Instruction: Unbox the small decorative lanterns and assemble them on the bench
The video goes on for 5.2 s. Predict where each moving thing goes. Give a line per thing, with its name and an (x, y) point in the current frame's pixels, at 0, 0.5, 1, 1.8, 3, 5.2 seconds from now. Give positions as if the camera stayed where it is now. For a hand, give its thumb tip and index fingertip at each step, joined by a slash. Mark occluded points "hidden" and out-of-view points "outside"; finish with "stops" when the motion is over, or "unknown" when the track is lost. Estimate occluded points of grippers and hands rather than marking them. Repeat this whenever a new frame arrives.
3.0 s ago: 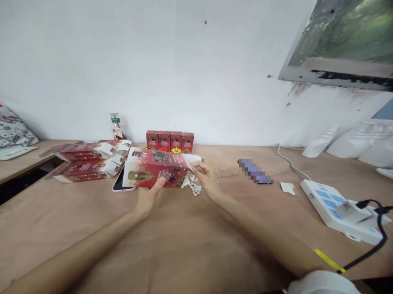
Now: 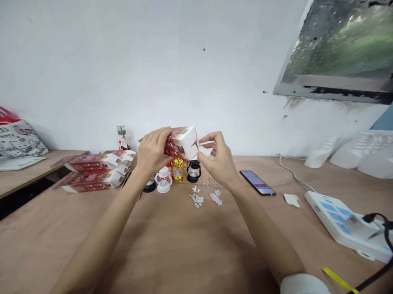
red printed lantern box: (177, 144) (179, 156) (179, 165) (109, 140) (108, 151) (108, 151)
left hand: (174, 153)/(175, 132) (186, 168)/(189, 144) (182, 175)/(185, 152) (122, 140)/(110, 132) (97, 144)/(109, 136) (105, 158)/(105, 148)
right hand: (198, 153)/(203, 143) (200, 155)/(192, 146) (213, 165)/(196, 161) (213, 152)/(199, 143) (216, 153)/(206, 147) (192, 180)/(187, 160)

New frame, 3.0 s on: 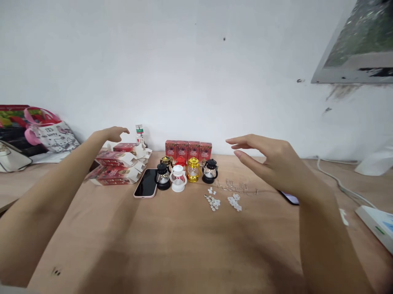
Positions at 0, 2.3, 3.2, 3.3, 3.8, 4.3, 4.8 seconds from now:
small black lantern: (210, 171) (209, 170) (193, 202) (190, 201) (184, 197) (194, 213) (184, 197)
thin wire lantern handle: hidden hidden (204, 203) (206, 196) (207, 197) (212, 201) (254, 189)
left hand: (119, 141)/(129, 133) (125, 154)/(125, 145) (193, 217)/(185, 204) (193, 215)/(183, 205) (186, 203)/(177, 197) (190, 214)/(184, 210) (180, 195)/(178, 199)
right hand: (239, 152)/(226, 145) (208, 180)/(203, 158) (208, 211)/(212, 194) (211, 204)/(209, 195) (214, 199)/(211, 201) (218, 197)/(214, 206) (264, 177)/(258, 179)

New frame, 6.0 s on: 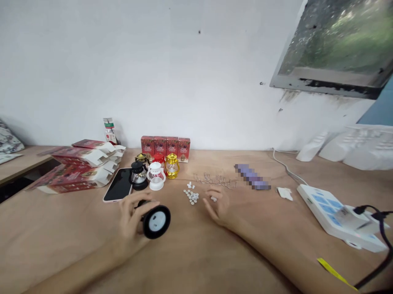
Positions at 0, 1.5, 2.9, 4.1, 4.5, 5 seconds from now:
small black lantern: (152, 218) (163, 208) (162, 212) (168, 204) stops
small white battery cover: (158, 221) (172, 201) (173, 206) hidden hidden hidden
left hand: (159, 217)/(158, 204) (166, 215)/(163, 199) (164, 214)/(165, 203) (169, 205)/(174, 191) stops
right hand: (206, 200)/(205, 195) (190, 182)/(191, 186) (177, 208)/(175, 214) (188, 199)/(185, 193) (196, 197)/(194, 196) (205, 192)/(202, 194)

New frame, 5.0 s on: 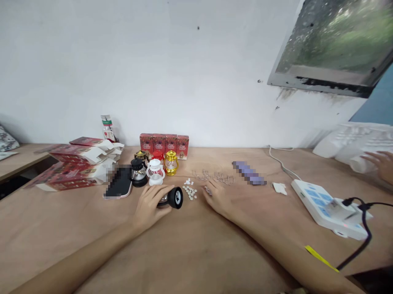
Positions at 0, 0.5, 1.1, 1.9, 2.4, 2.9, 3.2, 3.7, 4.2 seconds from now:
small black lantern: (170, 198) (172, 193) (178, 195) stops
left hand: (168, 201)/(173, 188) (170, 196)/(176, 183) (179, 198)/(184, 185) (179, 201)/(183, 191) (179, 201)/(182, 191) (179, 199)/(180, 191) (179, 199)/(181, 191) (179, 199)/(181, 189) (177, 198)/(179, 189)
right hand: (204, 188)/(200, 189) (188, 194)/(187, 195) (190, 194)/(188, 195) stops

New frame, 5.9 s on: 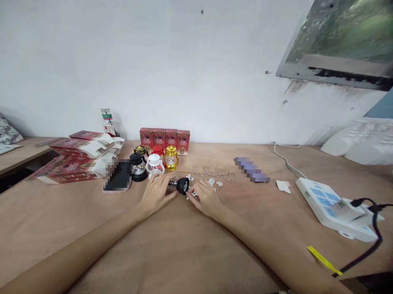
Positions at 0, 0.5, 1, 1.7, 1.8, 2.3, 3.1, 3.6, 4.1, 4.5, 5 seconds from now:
small black lantern: (177, 185) (177, 184) (180, 189) (188, 153) (185, 155) stops
red printed lantern box: (184, 142) (184, 142) (184, 142) (184, 142) (184, 142) (184, 142) (221, 128) (177, 191) (171, 186) (175, 188) (10, 38)
left hand: (175, 190)/(176, 178) (176, 189)/(175, 178) (178, 200)/(187, 202) (174, 194)/(178, 193) (173, 194)/(176, 194) (174, 196)/(177, 197) (177, 198)/(179, 198) (169, 197)/(176, 190) (159, 183)/(166, 182) (166, 198)/(171, 185) (92, 85)/(17, 31)
right hand: (188, 191)/(190, 195) (190, 192)/(191, 196) (185, 201)/(186, 184) (184, 160)/(191, 150) (182, 162)/(188, 152) (191, 141)/(187, 125) (228, 133)/(237, 131) (196, 197)/(195, 181) (198, 193)/(190, 197) (191, 190)/(190, 198) (193, 145)/(193, 149)

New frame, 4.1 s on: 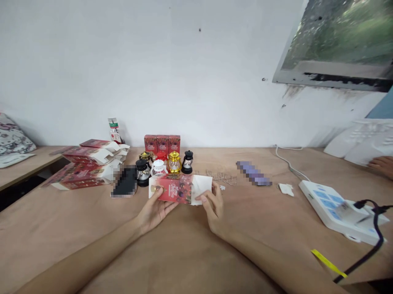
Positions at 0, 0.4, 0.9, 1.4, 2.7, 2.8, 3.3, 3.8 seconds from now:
red printed lantern box: (176, 189) (179, 192) (62, 79) (156, 132) (172, 150) (173, 152) (172, 159) (168, 155)
small white lantern: hidden hidden (183, 167) (183, 183) stops
left hand: (165, 187)/(170, 186) (172, 202)/(176, 189) (111, 104)/(58, 69) (165, 142)/(151, 120) (175, 155)/(179, 139) (177, 157)/(178, 142) (178, 178)/(174, 153) (172, 163)/(174, 151)
right hand: (202, 197)/(195, 201) (195, 194)/(194, 201) (196, 151)/(196, 154) (183, 150)/(180, 152) (194, 151)/(198, 148) (193, 151)/(192, 142) (202, 151)/(185, 148) (189, 173)/(176, 148)

